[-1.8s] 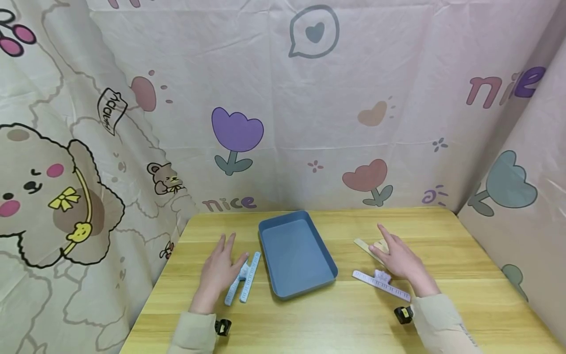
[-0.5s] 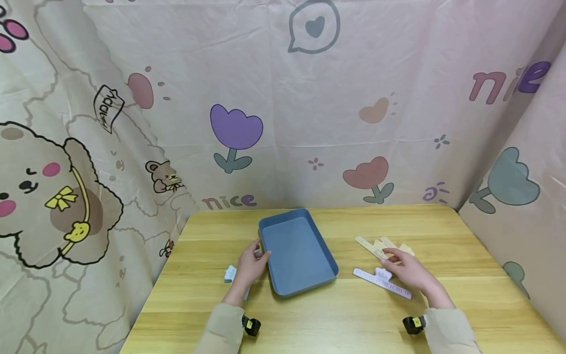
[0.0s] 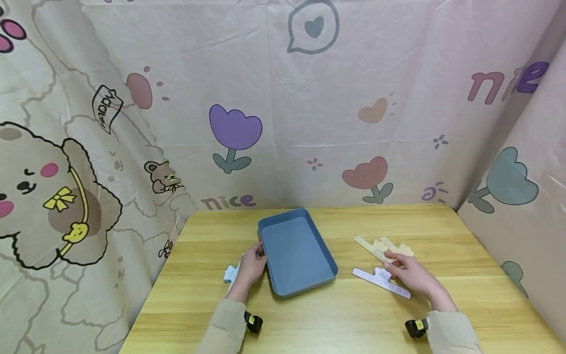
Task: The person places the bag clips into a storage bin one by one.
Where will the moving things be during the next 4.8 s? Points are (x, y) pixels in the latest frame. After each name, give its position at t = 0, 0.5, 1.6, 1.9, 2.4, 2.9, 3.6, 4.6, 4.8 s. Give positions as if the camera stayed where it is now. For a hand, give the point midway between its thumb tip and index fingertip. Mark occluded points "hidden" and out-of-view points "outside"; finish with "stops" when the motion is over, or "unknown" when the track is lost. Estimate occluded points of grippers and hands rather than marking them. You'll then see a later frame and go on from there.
purple bag clip: (382, 280) (382, 280) (381, 282) (382, 281) (378, 278) (368, 265) (338, 247) (306, 240) (300, 240)
right hand: (382, 263) (381, 269) (380, 275) (381, 275) (381, 274) (372, 262) (344, 245) (307, 234) (301, 234)

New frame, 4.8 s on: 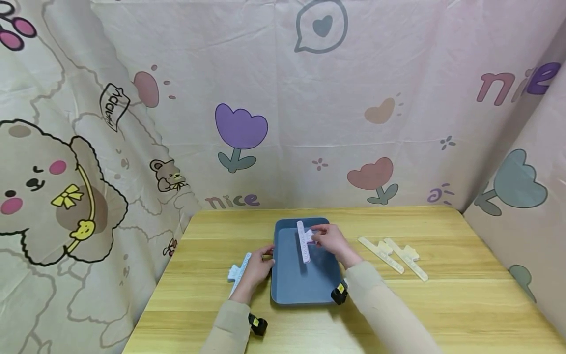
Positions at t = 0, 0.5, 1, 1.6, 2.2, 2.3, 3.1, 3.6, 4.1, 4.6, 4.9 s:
purple bag clip: (304, 240) (296, 245) (290, 248) (286, 250) stops
right hand: (306, 235) (296, 239) (290, 242) (286, 248) (284, 245) (284, 243) (315, 241) (356, 239) (382, 239) (387, 242) (384, 247)

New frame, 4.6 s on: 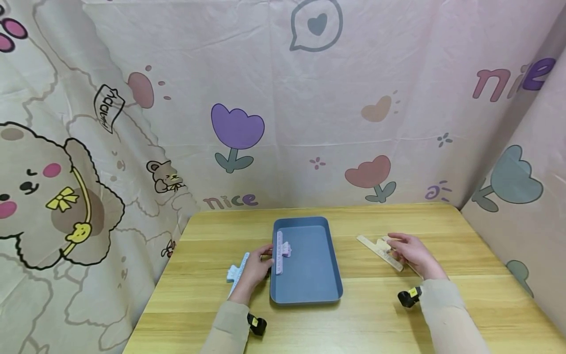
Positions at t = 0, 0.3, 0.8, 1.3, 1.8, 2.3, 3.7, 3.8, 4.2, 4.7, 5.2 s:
pale yellow bag clip: (380, 252) (377, 256) (369, 259) (368, 259) (368, 260) (368, 261) (355, 245) (353, 243) (333, 238) (314, 237) (302, 238)
right hand: (386, 240) (382, 245) (373, 253) (372, 257) (372, 258) (372, 258) (361, 242) (357, 240) (336, 235) (315, 233) (301, 233)

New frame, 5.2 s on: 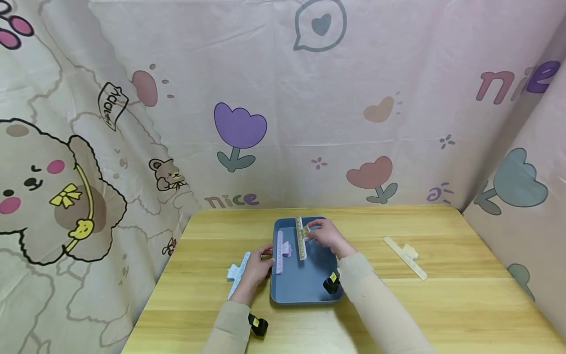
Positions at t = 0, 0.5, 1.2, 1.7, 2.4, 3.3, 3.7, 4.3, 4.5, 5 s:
pale yellow bag clip: (302, 238) (298, 242) (293, 251) stops
pale yellow bag clip: (406, 257) (406, 257) (406, 257) (406, 257) (403, 254) (397, 261) (393, 263) stops
right hand: (302, 233) (297, 238) (299, 239) (324, 242) (399, 247) (408, 255) (401, 260) stops

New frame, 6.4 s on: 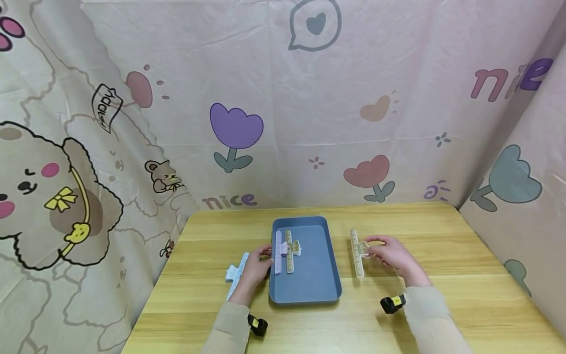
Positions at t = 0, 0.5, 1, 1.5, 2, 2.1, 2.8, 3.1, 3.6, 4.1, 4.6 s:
pale yellow bag clip: (359, 253) (335, 248) (318, 246) (310, 247) (306, 249) stops
right hand: (363, 247) (339, 243) (319, 239) (309, 240) (304, 242) (304, 242) (301, 246) (304, 244) (320, 236) (330, 239) (328, 243)

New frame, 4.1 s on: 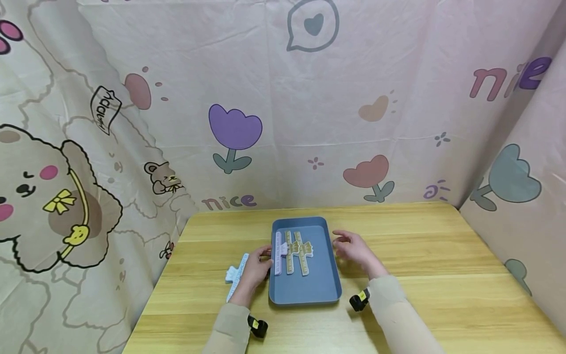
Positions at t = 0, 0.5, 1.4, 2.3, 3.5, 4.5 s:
left hand: (266, 255) (266, 256) (266, 255) (263, 257) (217, 263) (221, 276)

